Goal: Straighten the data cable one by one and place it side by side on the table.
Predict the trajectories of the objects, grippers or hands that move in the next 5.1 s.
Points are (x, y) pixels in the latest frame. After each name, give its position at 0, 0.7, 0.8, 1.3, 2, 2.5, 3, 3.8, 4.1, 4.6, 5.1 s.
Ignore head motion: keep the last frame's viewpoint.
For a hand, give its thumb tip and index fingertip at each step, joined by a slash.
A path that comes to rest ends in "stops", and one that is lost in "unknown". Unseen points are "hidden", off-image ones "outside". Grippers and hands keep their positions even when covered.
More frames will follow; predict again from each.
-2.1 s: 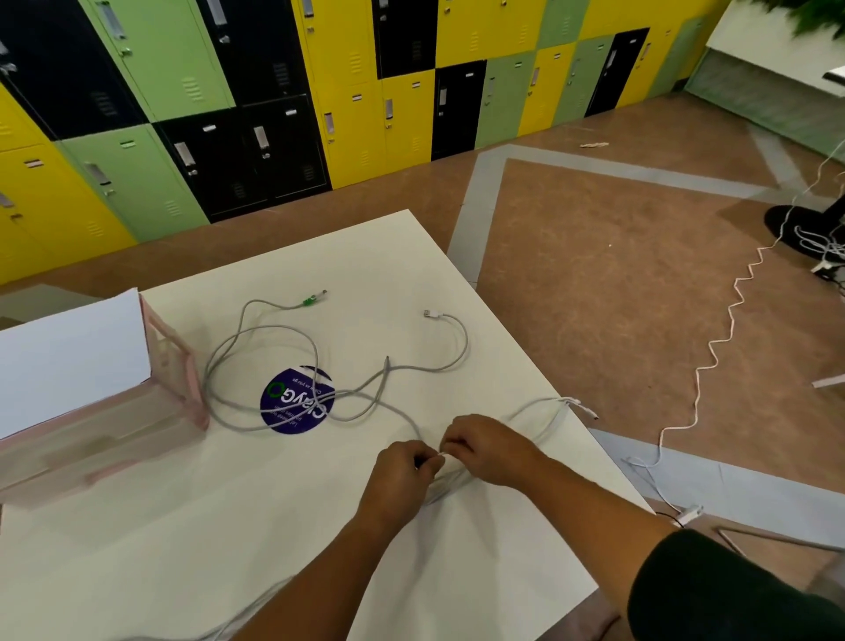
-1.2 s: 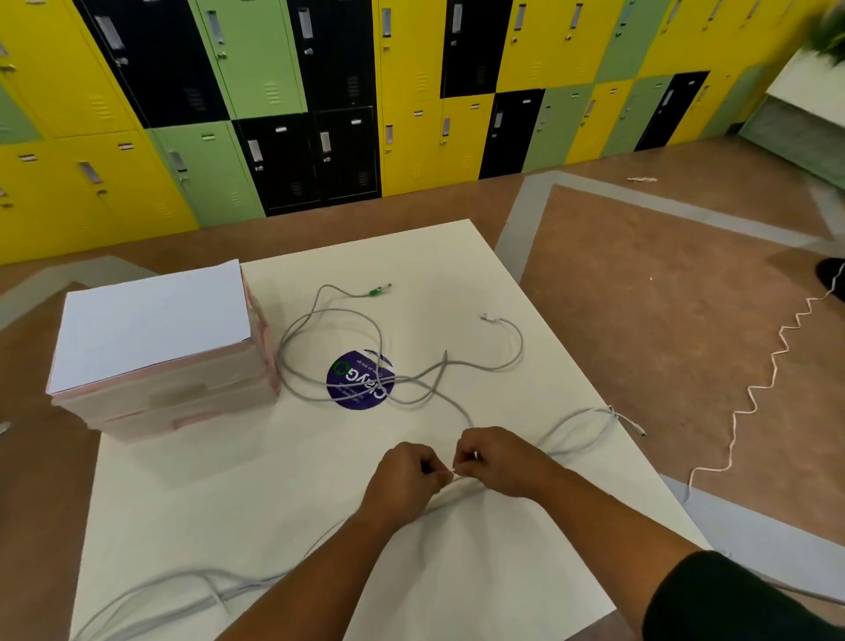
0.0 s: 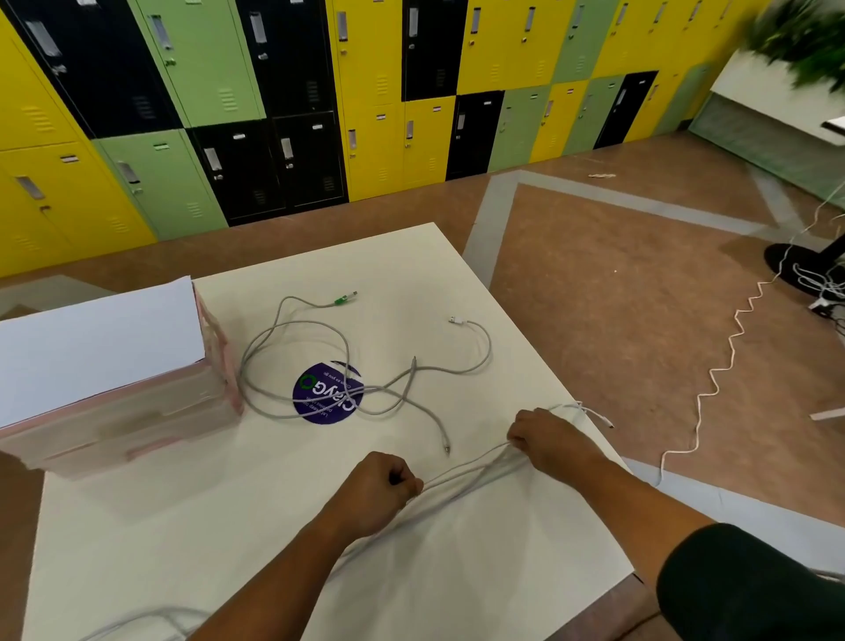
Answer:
thin white data cable: (430, 481) (415, 500) (412, 492) (364, 511) (304, 552) (284, 566) (284, 561) (326, 554) (339, 542) (369, 535) (380, 564)
bundle of grey-white cables: (422, 513) (422, 513) (422, 513) (422, 513) (422, 513) (422, 513) (422, 513) (422, 513) (422, 513) (376, 532) (379, 567)
left hand: (421, 480)/(413, 497) (399, 502)/(404, 518) (396, 498)/(399, 516) (341, 521)/(347, 534) (245, 570)/(249, 576) (225, 583)/(228, 589) (191, 593)/(181, 608) (184, 620)/(176, 596) (280, 587)/(275, 534) (313, 576)/(299, 577) (326, 618)/(309, 597)
right hand: (516, 434)/(512, 444) (527, 449)/(514, 437) (491, 453)/(473, 437) (405, 490)/(403, 502) (315, 541)/(316, 531) (295, 561)/(298, 562) (303, 547)/(304, 560) (358, 568)/(347, 527) (430, 516)/(425, 469) (524, 473)/(515, 466) (534, 500)/(533, 488)

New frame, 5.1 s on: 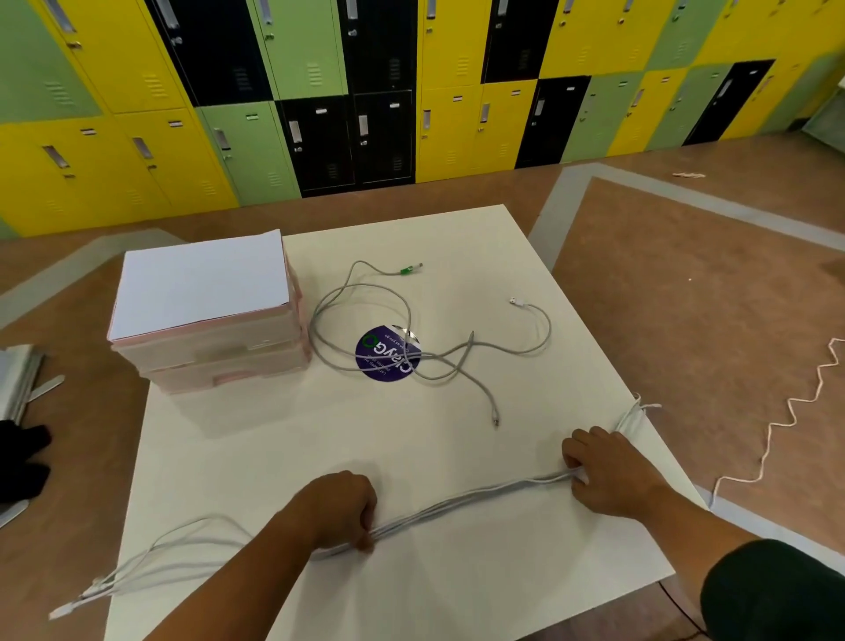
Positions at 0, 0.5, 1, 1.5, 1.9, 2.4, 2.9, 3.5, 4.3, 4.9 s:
bundle of grey-white cables: (420, 517) (403, 523) stops
plain grey data cable: (359, 284) (359, 284) (359, 300) (404, 363) (421, 343) (424, 264) (425, 297) (388, 350) (417, 413) (431, 442)
left hand: (370, 548)/(358, 527) (374, 444)/(369, 433) (388, 371)/(392, 342) (386, 367)/(387, 348) (396, 334)/(399, 336) (404, 265)/(405, 259) (408, 320)/(418, 327) (379, 344)/(399, 370) (342, 358)/(356, 387) (329, 382)/(347, 396)
right hand: (579, 484)/(579, 472) (483, 386)/(487, 386) (421, 383)/(415, 378) (437, 340)/(436, 338) (444, 335)/(436, 327) (426, 252)/(428, 274) (443, 264)/(444, 293) (381, 335)/(375, 322) (382, 378)/(379, 332) (348, 381)/(344, 391)

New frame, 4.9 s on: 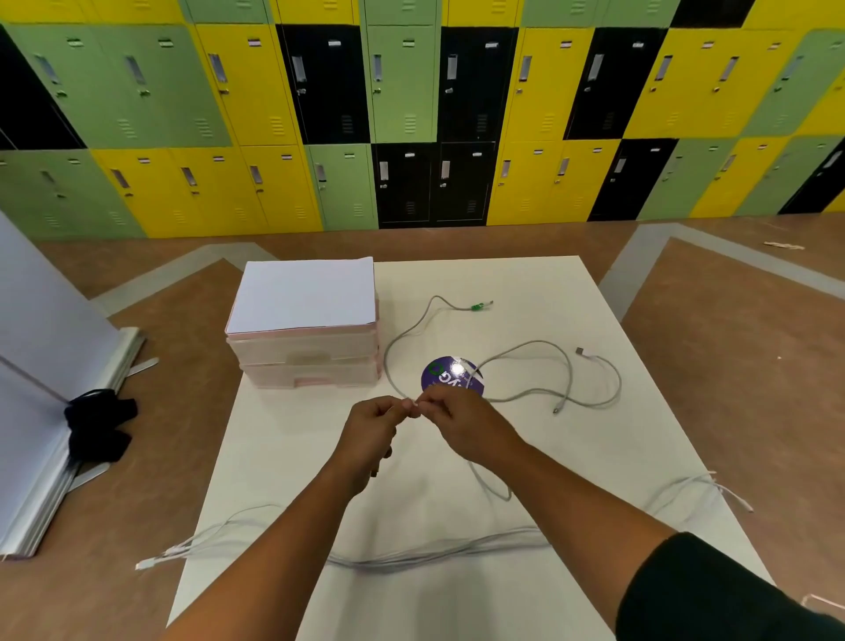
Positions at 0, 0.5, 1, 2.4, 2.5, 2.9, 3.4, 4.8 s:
plain grey data cable: (483, 478) (490, 484) (479, 481) (436, 463) (434, 462) (436, 457) (428, 461) (436, 465)
left hand: (405, 400)/(419, 416) (398, 413)/(409, 419) (396, 434)/(399, 449) (310, 460)/(307, 467) (309, 462)/(307, 467) (280, 484)/(278, 495) (257, 506)/(272, 501) (351, 498)/(357, 511)
right hand: (423, 402)/(416, 411) (422, 419)/(410, 435) (415, 419)/(410, 429) (362, 462)/(358, 476) (353, 467)/(353, 476) (361, 473)/(359, 487) (365, 501)/(365, 507) (416, 472)/(428, 476)

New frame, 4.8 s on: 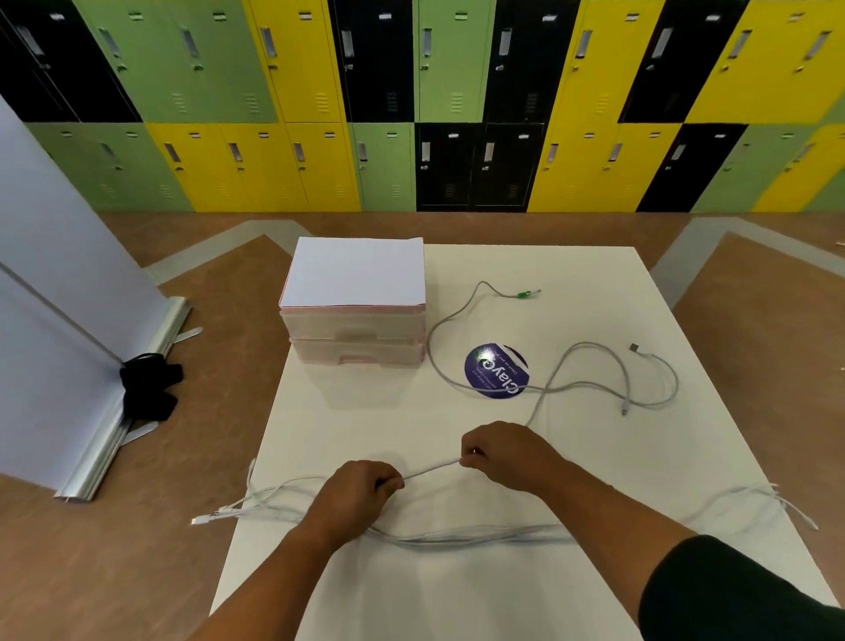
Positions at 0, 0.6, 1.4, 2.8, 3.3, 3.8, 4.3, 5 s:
plain grey data cable: (482, 452) (481, 449) (492, 445) (518, 438) (514, 433) (517, 440) (533, 455) (538, 467)
left hand: (396, 477)/(401, 490) (400, 490)/(399, 508) (441, 473)/(433, 470) (482, 446)/(481, 456) (477, 445)/(476, 455) (477, 451)/(474, 463) (482, 459)/(477, 472) (467, 468)/(460, 482)
right hand: (461, 456)/(473, 462) (496, 436)/(509, 441) (509, 437)/(520, 447) (579, 415)/(584, 423) (623, 392)/(625, 395) (657, 382)/(648, 381) (693, 437)/(698, 454) (753, 473)/(735, 471)

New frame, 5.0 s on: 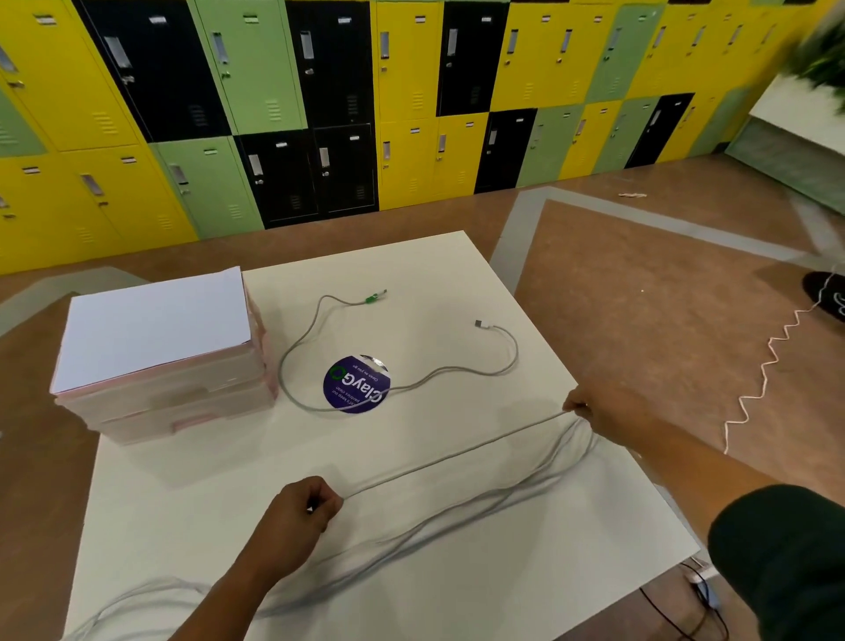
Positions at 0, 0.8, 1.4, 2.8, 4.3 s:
plain grey data cable: (403, 473) (403, 524) (410, 523) hidden hidden
grey cable with green tie: (351, 406) (351, 406) (351, 406) (360, 400) (387, 384)
left hand: (336, 501)/(330, 520) (369, 549)/(362, 557) (401, 575)/(390, 539) (344, 401)/(342, 392) (376, 391)/(385, 402)
right hand: (578, 408)/(567, 410) (610, 433)/(597, 439) (596, 438)/(577, 418) (413, 374)/(408, 365) (405, 391)/(389, 377)

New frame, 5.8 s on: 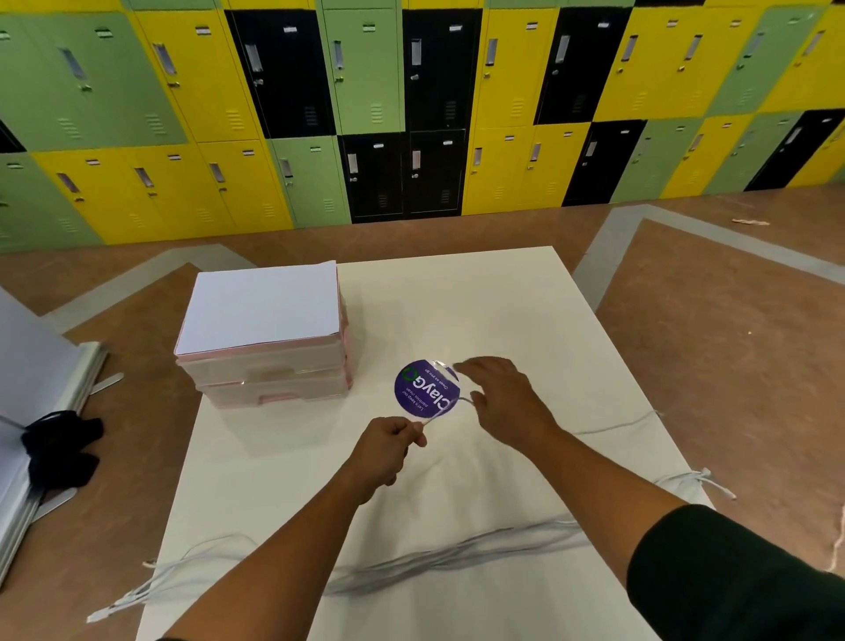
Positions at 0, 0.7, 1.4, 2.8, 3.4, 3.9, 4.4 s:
grey cable with green tie: (462, 399) (460, 416) (459, 421) (464, 418) (464, 418) (473, 420) (467, 428)
left hand: (417, 421)/(424, 446) (422, 415)/(429, 430) (413, 404)/(422, 415) (424, 417)/(424, 422) (423, 414)/(422, 412) (387, 420)/(381, 427) (326, 453)/(333, 464)
right hand: (473, 395)/(458, 370) (437, 408)/(434, 415) (435, 412)/(439, 416) (436, 412)/(456, 418) (440, 412)/(455, 413) (465, 418)/(462, 425) (415, 424)/(413, 429)

